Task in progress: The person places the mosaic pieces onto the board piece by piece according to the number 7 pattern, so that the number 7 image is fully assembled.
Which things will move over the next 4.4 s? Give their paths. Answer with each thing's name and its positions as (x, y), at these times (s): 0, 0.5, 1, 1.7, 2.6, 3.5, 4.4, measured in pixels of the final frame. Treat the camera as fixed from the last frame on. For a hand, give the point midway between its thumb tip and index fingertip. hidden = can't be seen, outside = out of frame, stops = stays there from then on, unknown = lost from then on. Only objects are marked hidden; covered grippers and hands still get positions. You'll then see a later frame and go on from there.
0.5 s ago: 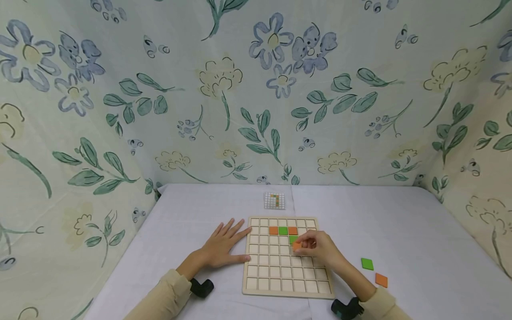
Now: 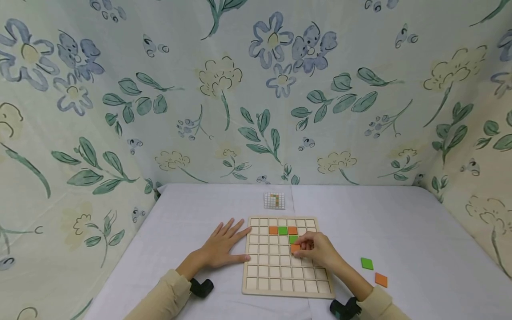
right hand: (298, 251) (298, 251) (298, 251) (321, 245) (371, 257) (374, 267) (374, 268)

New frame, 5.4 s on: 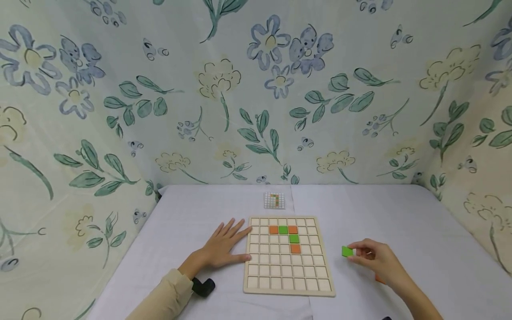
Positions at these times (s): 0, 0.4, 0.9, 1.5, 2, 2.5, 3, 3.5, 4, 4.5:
green square mosaic tile: (347, 252) (329, 252) (312, 253) (299, 255) (298, 257) stops
right hand: (352, 255) (334, 255) (316, 256) (303, 257) (302, 260) (302, 261) (302, 261) (302, 260) (313, 252) (350, 256)

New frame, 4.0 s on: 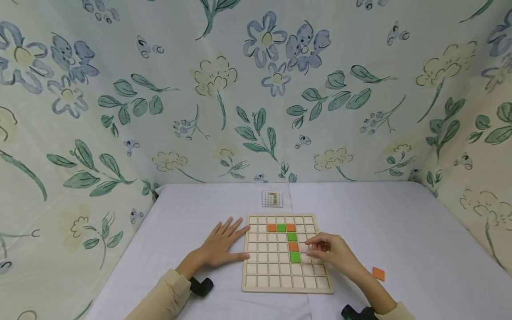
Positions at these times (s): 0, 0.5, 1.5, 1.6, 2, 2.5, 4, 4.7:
orange square mosaic tile: (378, 274) (378, 274) (378, 273) (379, 273) (379, 273) (379, 274) (334, 259) (306, 263)
right hand: (311, 250) (347, 254) (388, 275) (388, 276) (387, 279) (387, 278) (340, 262) (311, 265)

